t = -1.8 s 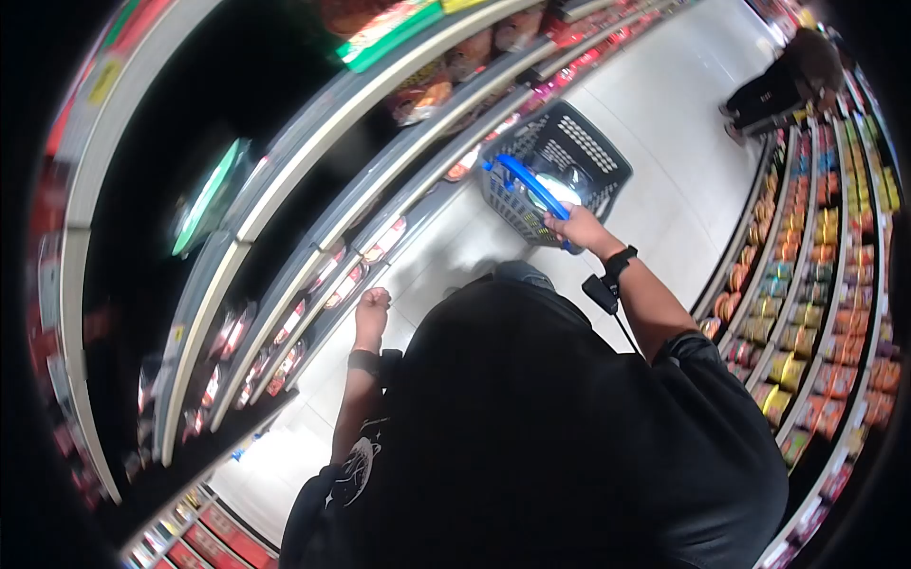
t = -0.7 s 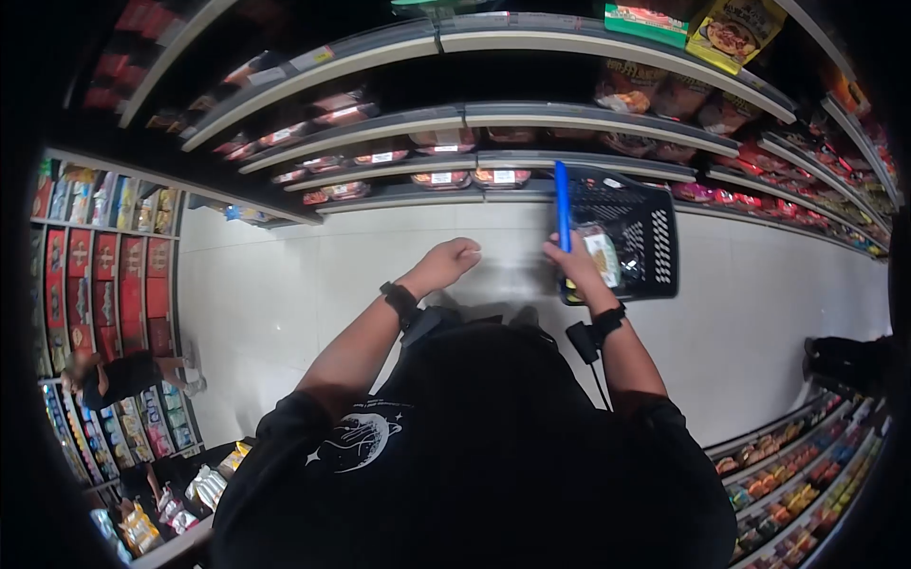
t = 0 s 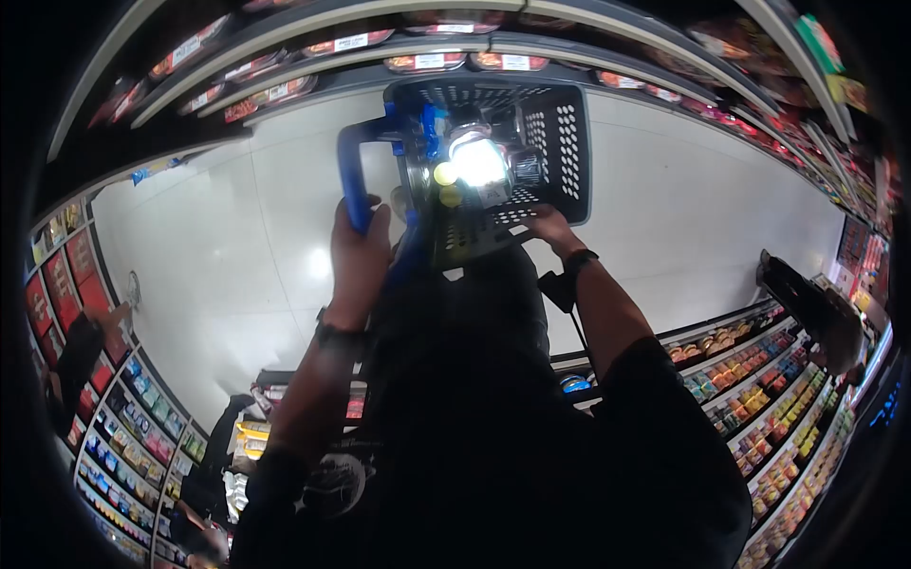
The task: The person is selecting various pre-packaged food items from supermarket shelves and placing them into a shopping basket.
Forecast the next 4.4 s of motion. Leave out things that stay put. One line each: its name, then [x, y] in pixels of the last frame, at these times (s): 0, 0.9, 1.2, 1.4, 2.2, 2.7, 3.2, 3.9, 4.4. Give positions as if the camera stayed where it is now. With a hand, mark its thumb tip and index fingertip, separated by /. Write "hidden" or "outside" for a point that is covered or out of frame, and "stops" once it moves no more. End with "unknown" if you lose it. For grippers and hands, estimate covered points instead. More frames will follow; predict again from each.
dark shopping basket with blue handle: [487, 171] [463, 151] [464, 148] [468, 147] [453, 154] [440, 153] [468, 187] stops
green and white rice meal box: [477, 162] [464, 137] [461, 141] [472, 134] [736, 381] outside [164, 395] [241, 373] [235, 372]
left hand: [385, 208]/[378, 202] [351, 213]/[337, 213] [352, 212]/[342, 206] [348, 218]/[338, 208] [338, 159]/[328, 163] [330, 168]/[316, 165] [253, 285]/[233, 178] [198, 258]/[252, 215] [205, 234]/[269, 193]
right hand: [519, 218]/[525, 210] [466, 190]/[481, 186] [454, 184]/[465, 171] [465, 177]/[476, 167] [569, 257]/[568, 158] [519, 317]/[529, 154] [339, 343]/[371, 163] [370, 301]/[396, 174] [378, 293]/[409, 164]

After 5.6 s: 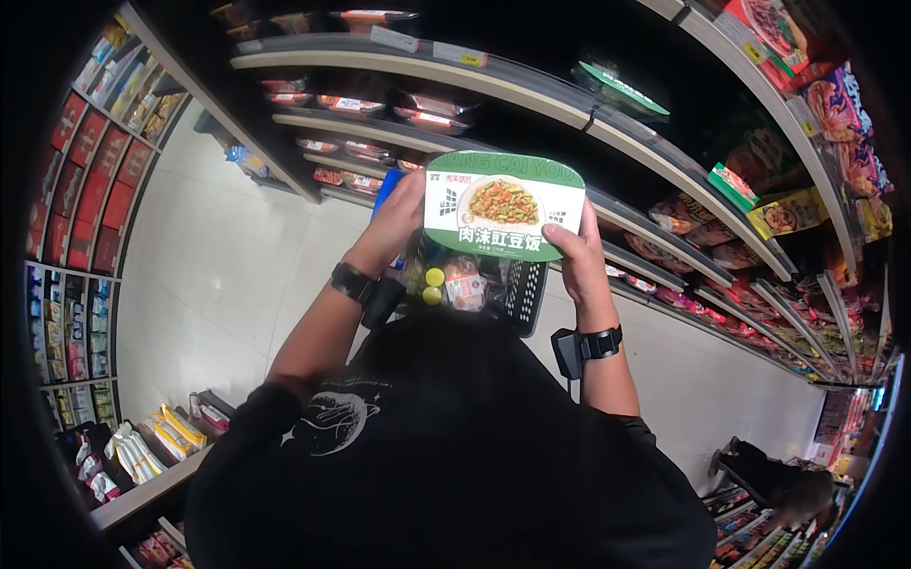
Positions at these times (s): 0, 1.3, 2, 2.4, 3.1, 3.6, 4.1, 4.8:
dark shopping basket with blue handle: [477, 277] [477, 277] [478, 245] [466, 243] [465, 240] [464, 245] [476, 251] [474, 243]
green and white rice meal box: [504, 206] hidden hidden hidden hidden hidden hidden [635, 77]
potato beef stew meal tray: [465, 284] [465, 284] [465, 284] [465, 274] [465, 277] [463, 279] [480, 251] [446, 269]
left hand: [419, 172]/[439, 172] [358, 282]/[353, 278] [387, 222]/[381, 229] [386, 222]/[380, 229] [378, 227]/[375, 235] [379, 227]/[374, 234] [390, 224]/[381, 232] [401, 261]/[408, 259]
right hand: [548, 226]/[564, 185] [694, 76]/[673, 87] [496, 311]/[501, 311] [470, 292]/[467, 291] [466, 291]/[470, 295] [461, 289]/[474, 284] [504, 266]/[500, 257] [496, 238]/[479, 237]

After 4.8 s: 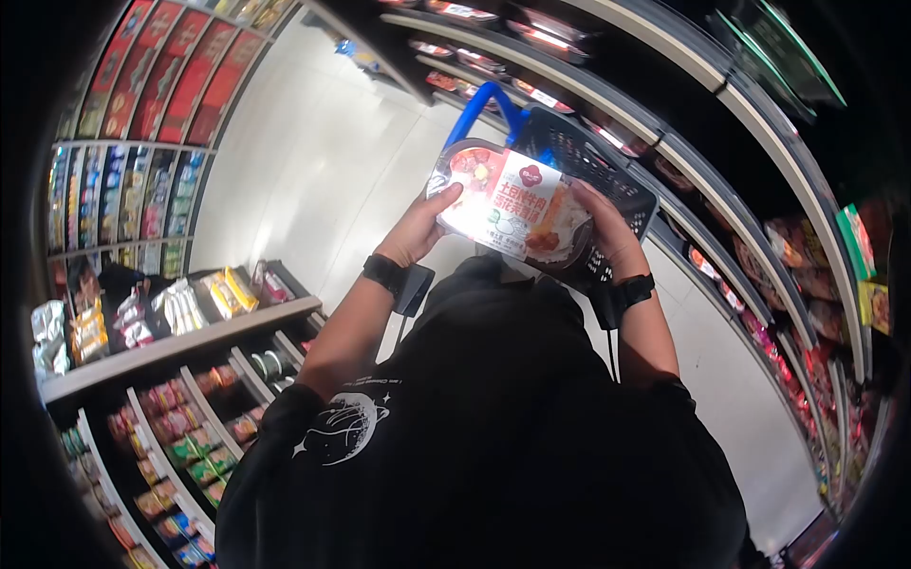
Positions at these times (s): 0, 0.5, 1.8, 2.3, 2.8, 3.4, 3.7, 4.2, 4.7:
dark shopping basket with blue handle: [581, 178] [581, 178] [581, 178] [581, 178] [581, 178] [581, 178] [546, 177] [537, 174] [518, 171]
potato beef stew meal tray: [512, 203] [421, 193] [372, 62] [416, 20] outside stops
left hand: [455, 180]/[470, 181] [350, 191]/[376, 185] [326, 66]/[343, 65] [374, 18]/[388, 18] outside outside/[431, 0] outside [403, 43]/[410, 43] [373, 75]/[375, 77]
right hand: [577, 184]/[560, 178] [445, 211]/[455, 187] [383, 63]/[403, 58] [420, 11]/[449, 8] outside outside [460, 70]/[492, 63] [429, 130]/[448, 114] [405, 120]/[420, 131]

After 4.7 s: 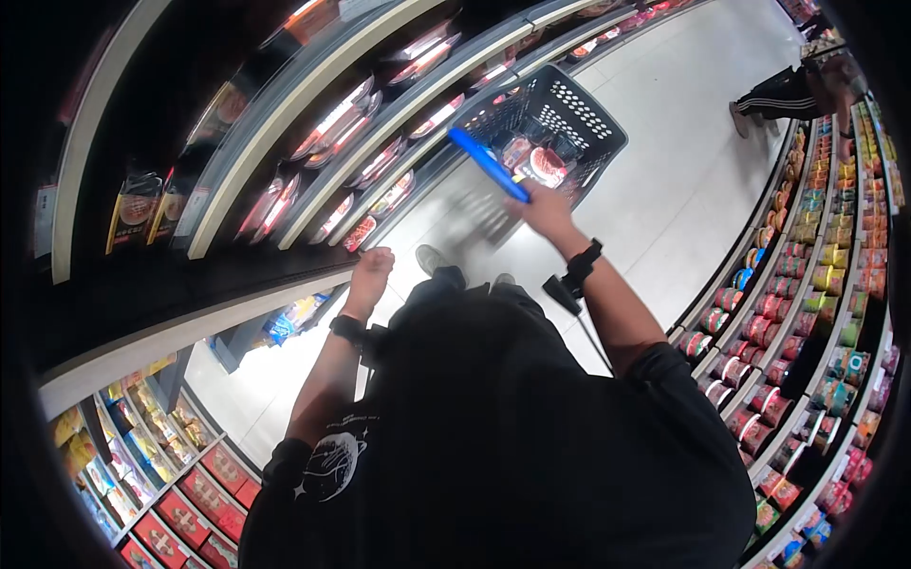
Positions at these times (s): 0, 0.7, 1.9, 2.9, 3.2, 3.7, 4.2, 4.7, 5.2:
dark shopping basket with blue handle: [541, 142] [459, 216] [433, 239] [434, 245] [425, 258] [435, 268] stops
red spicy hot pot meal tray: hidden hidden [435, 221] [452, 219] [424, 250] [344, 371] [345, 377] [368, 354] [452, 221]
left hand: [390, 256]/[390, 256] [375, 277]/[380, 283] [341, 312]/[342, 322] [338, 318]/[340, 321] [340, 317]/[338, 317] [302, 393]/[317, 370] [318, 404]/[329, 376] [358, 396]/[342, 347] [442, 280]/[418, 248]
right hand: [506, 202]/[518, 194] [459, 284]/[454, 277] [497, 228]/[483, 243] [477, 240]/[477, 224] [470, 282]/[462, 242] [378, 346]/[365, 333] [389, 396]/[387, 362] [428, 352]/[416, 330] [486, 248]/[475, 226]

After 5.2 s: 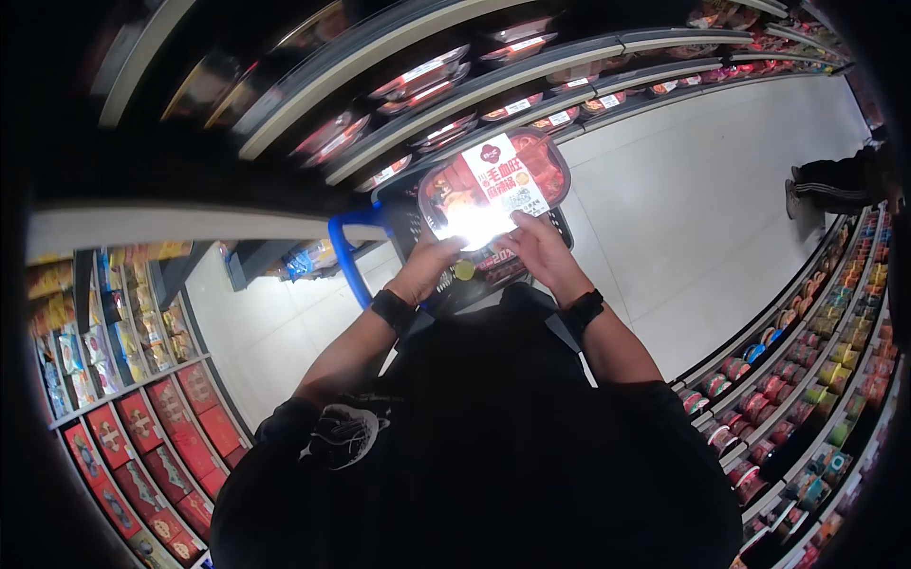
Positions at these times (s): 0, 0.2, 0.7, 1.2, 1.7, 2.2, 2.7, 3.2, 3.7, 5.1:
dark shopping basket with blue handle: [477, 249] [477, 249] [469, 238] [469, 231] [471, 228] [467, 227] [469, 221] stops
red spicy hot pot meal tray: [494, 185] [525, 179] [538, 113] [520, 103] stops
orange potato noodle meal tray: [506, 195] [506, 195] [506, 195] [506, 195] [506, 195] [504, 192] [498, 190] [487, 201] [444, 218] [446, 304]
left hand: [469, 235]/[455, 205] [461, 228]/[443, 192] [358, 249]/[342, 244] [362, 252]/[345, 247] [359, 256]/[340, 253] [349, 261]/[321, 261] [352, 256]/[329, 256] [366, 239]/[346, 239] [398, 291]/[391, 248] [358, 332]/[383, 306]
right hand: [518, 219]/[513, 201] [546, 196]/[540, 187] [549, 122]/[550, 120] [524, 95]/[527, 97] [517, 115]/[519, 116] [510, 193]/[499, 199] [494, 197]/[495, 191] [491, 225]/[500, 205] [443, 304]/[457, 240] [477, 332]/[473, 307]

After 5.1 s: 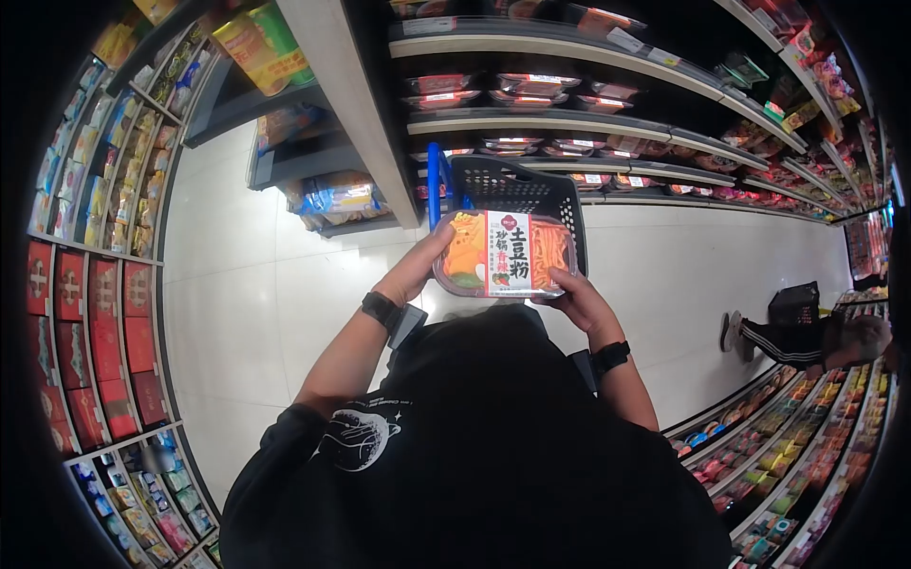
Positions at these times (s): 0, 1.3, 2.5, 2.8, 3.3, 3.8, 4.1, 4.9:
dark shopping basket with blue handle: [512, 213] [512, 213] [512, 213] [512, 213] [512, 213] [516, 223] [514, 222] [419, 248]
orange potato noodle meal tray: [505, 255] [574, 272] [674, 292] [663, 287] [643, 283] [607, 258] [574, 245] [514, 188]
left hand: [449, 224]/[466, 222] [533, 233]/[541, 232] [670, 263]/[657, 258] [656, 257]/[649, 258] [641, 257]/[629, 255] [445, 214]/[429, 213] [446, 209]/[446, 222] [312, 263]/[315, 279]
right hand: [551, 269]/[542, 256] [625, 302]/[618, 276] [718, 322]/[700, 289] [706, 313]/[690, 286] [682, 297]/[667, 282] [657, 276]/[641, 262] [618, 260]/[610, 252] [544, 188]/[541, 193]

